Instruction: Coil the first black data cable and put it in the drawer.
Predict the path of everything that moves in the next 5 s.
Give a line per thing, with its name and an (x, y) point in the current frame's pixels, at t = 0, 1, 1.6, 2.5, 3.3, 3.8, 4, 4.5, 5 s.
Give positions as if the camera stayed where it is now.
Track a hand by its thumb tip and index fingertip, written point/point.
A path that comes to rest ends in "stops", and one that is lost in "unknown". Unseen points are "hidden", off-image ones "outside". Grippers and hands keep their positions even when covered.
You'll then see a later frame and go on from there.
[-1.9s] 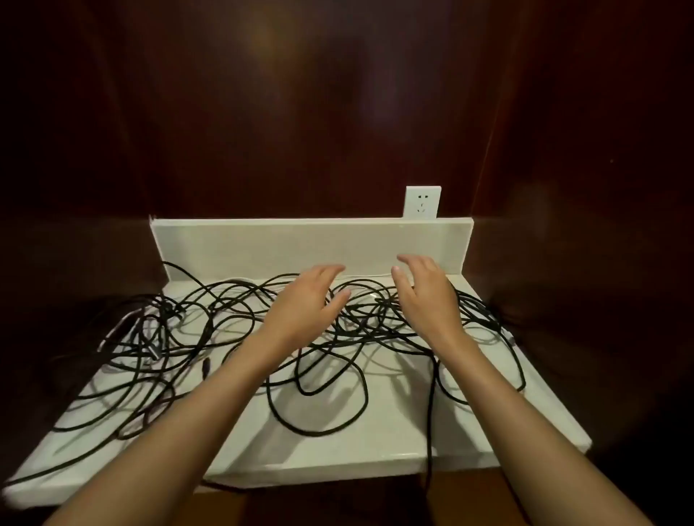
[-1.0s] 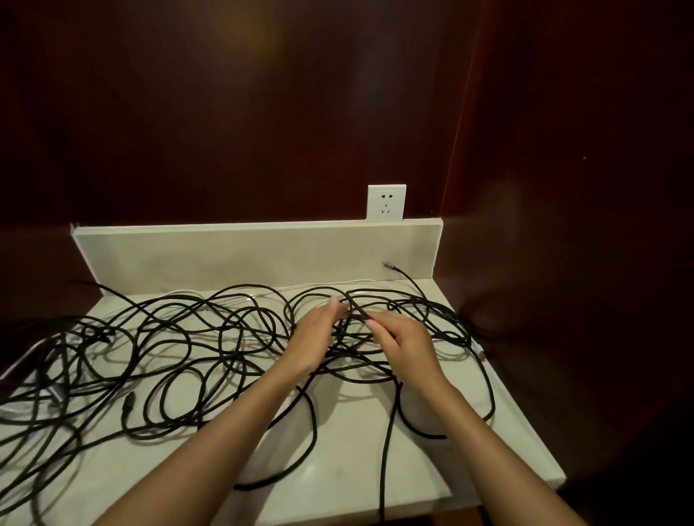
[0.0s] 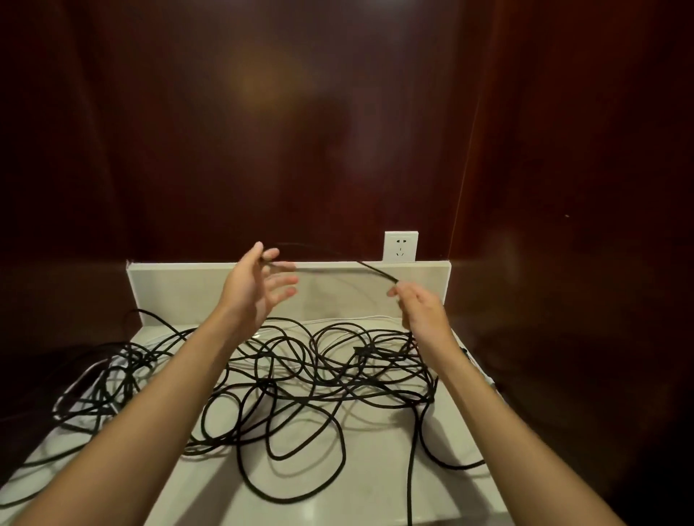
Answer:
black data cable: (363, 264) (307, 285) (333, 257) (289, 257) (268, 270) (272, 258) (261, 257) (243, 301) (233, 287)
left hand: (262, 244)/(284, 250) (296, 215)/(311, 215) (288, 260)/(324, 294) (222, 268)/(237, 279) (251, 281)/(276, 290) (216, 246)/(254, 261) (161, 235)/(207, 225) (117, 204)/(167, 226) (221, 243)/(244, 321)
right hand: (397, 286)/(385, 296) (337, 296)/(302, 309) (335, 229)/(316, 219) (327, 266)/(332, 294) (299, 265)/(297, 283) (309, 267)/(307, 288) (316, 272)/(309, 287) (316, 299)/(302, 299) (268, 237)/(263, 245)

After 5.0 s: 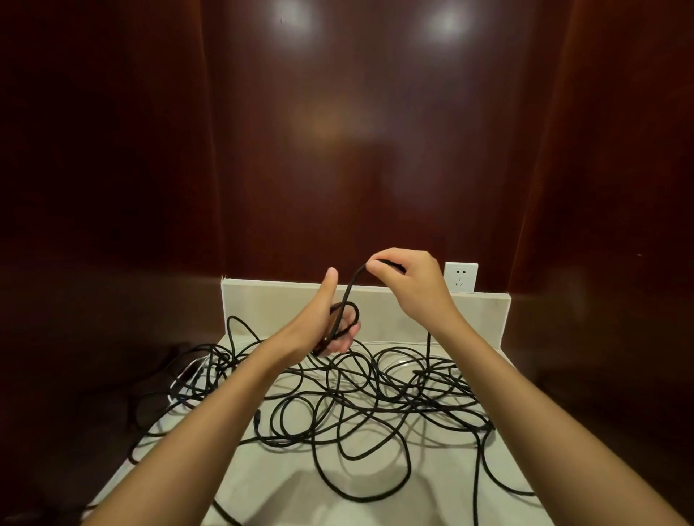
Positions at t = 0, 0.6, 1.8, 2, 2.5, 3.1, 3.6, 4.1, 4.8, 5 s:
black data cable: (347, 298) (349, 284) (355, 325) (350, 317) (334, 336) (299, 300) (339, 341) (357, 346) (307, 308) (296, 303)
left hand: (333, 264)/(347, 328) (308, 277)/(326, 308) (384, 301)/(360, 342) (384, 320)/(353, 336) (344, 301)/(366, 306) (270, 272)/(289, 273) (322, 271)/(323, 313) (394, 335)/(373, 366) (275, 279)/(307, 269) (265, 273)/(290, 274)
right hand: (369, 261)/(364, 268) (374, 292)/(392, 310) (368, 282)/(364, 295) (365, 287)/(364, 295) (380, 284)/(386, 304) (374, 311)/(383, 330) (382, 309)/(372, 316) (372, 283)/(369, 295) (381, 304)/(413, 330) (387, 317)/(406, 336)

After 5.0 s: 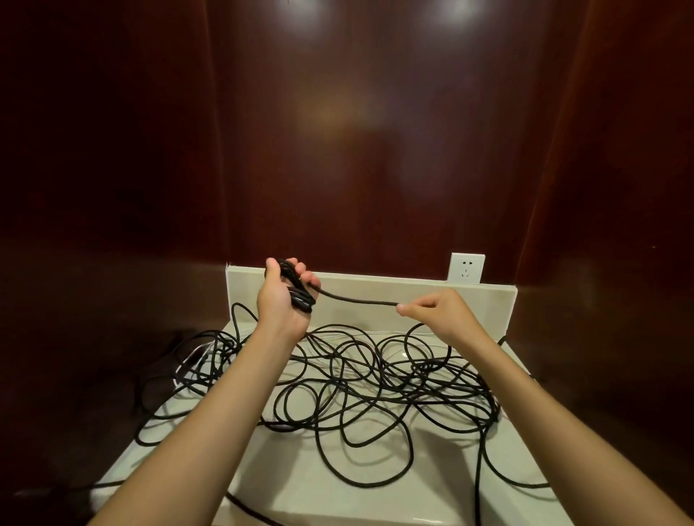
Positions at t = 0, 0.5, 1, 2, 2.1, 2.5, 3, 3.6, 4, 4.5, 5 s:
black data cable: (300, 291) (350, 329) (356, 347) (290, 296) (284, 293) (342, 347) (373, 359) (319, 316) (283, 297) (351, 337) (356, 358)
left hand: (270, 259)/(295, 261) (348, 273)/(345, 319) (390, 328)/(372, 355) (259, 266)/(286, 270) (262, 255)/(285, 268) (337, 276)/(329, 311) (407, 330)/(386, 372) (306, 280)/(327, 288) (265, 257)/(284, 271) (355, 292)/(354, 350) (383, 373)/(366, 379)
right hand: (392, 305)/(411, 326) (379, 306)/(373, 311) (371, 289)/(382, 303) (402, 326)/(407, 336) (408, 323)/(414, 336) (395, 305)/(390, 318) (390, 272)/(392, 289) (395, 305)/(414, 323) (409, 323)/(408, 328) (382, 277)/(378, 289) (381, 286)/(391, 301)

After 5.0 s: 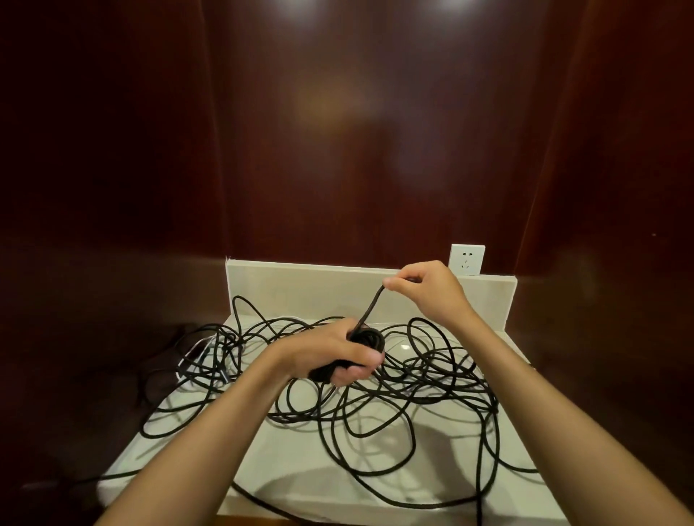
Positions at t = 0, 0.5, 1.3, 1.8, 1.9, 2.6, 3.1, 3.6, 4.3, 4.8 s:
black data cable: (358, 347) (313, 311) (316, 288) (337, 319) (340, 325) (367, 355) (332, 317) (342, 316) (303, 283) (332, 300)
left hand: (386, 362)/(368, 367) (302, 274)/(325, 283) (305, 243)/(317, 260) (329, 244)/(321, 275) (348, 259)/(332, 290) (400, 374)/(375, 377) (334, 273)/(356, 298) (338, 278)/(356, 286) (272, 254)/(303, 244) (344, 251)/(332, 276)
right hand: (382, 276)/(392, 291) (391, 303)/(394, 318) (416, 286)/(408, 283) (395, 307)/(391, 311) (388, 306)/(383, 310) (377, 292)/(392, 297) (396, 293)/(408, 305) (418, 272)/(408, 284) (408, 287)/(404, 311) (386, 317)/(407, 333)

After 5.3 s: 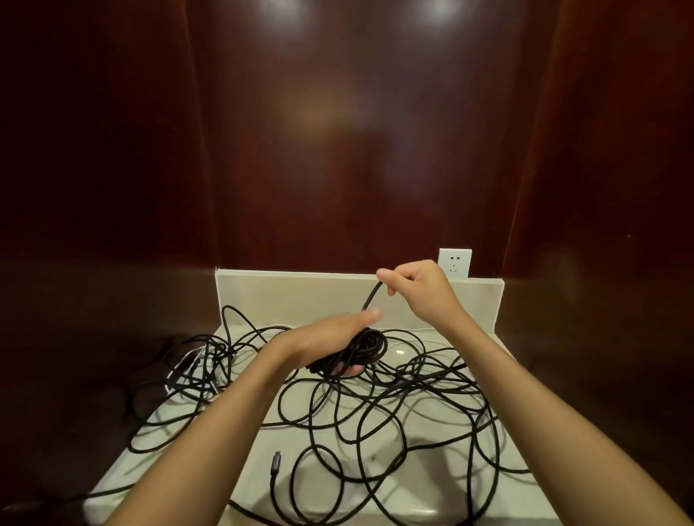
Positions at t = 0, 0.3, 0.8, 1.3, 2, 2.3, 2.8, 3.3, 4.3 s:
black data cable: (356, 349) (328, 336) (328, 345) (319, 332) (322, 306) (305, 290) (312, 277) (354, 345) (300, 307)
left hand: (387, 310)/(375, 361) (361, 314)/(345, 343) (360, 319)/(353, 350) (351, 304)/(344, 332) (311, 267)/(342, 271) (279, 258)/(304, 260) (327, 255)/(317, 281) (386, 308)/(377, 352) (279, 273)/(299, 284)
right hand: (377, 270)/(393, 297) (382, 276)/(385, 296) (374, 284)/(355, 284) (375, 296)/(384, 329) (373, 286)/(366, 300) (365, 302)/(367, 320) (369, 320)/(369, 324) (362, 305)/(386, 314) (391, 329)/(383, 332)

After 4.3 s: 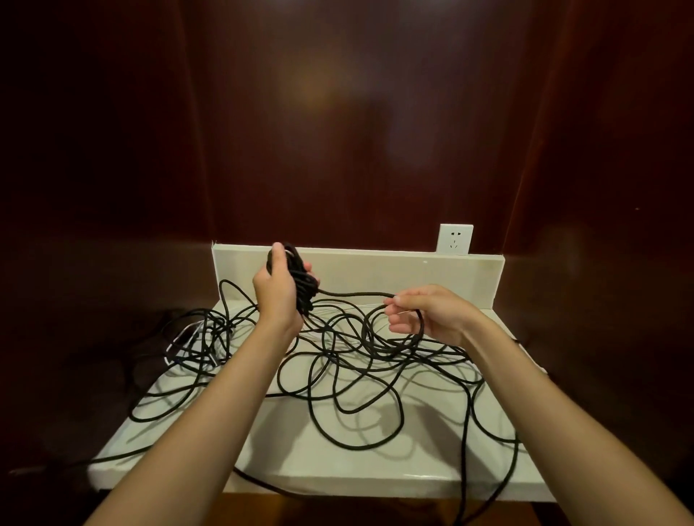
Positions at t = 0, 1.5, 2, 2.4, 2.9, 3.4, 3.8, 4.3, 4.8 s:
black data cable: (298, 280) (313, 309) (292, 281) (336, 310) (345, 335) (327, 306) (324, 297) (292, 270) (306, 279)
left hand: (277, 245)/(298, 257) (301, 270)/(332, 278) (268, 244)/(285, 260) (353, 266)/(336, 304) (391, 309)/(371, 338) (329, 259)/(354, 290) (311, 254)/(343, 270) (258, 233)/(288, 244) (320, 258)/(306, 289)
right hand: (391, 302)/(383, 306) (392, 297)/(388, 309) (385, 323)/(381, 327) (371, 286)/(368, 302) (365, 278)/(375, 295) (374, 281)/(362, 282) (375, 279)/(371, 290) (359, 300)/(373, 318) (366, 284)/(360, 293)

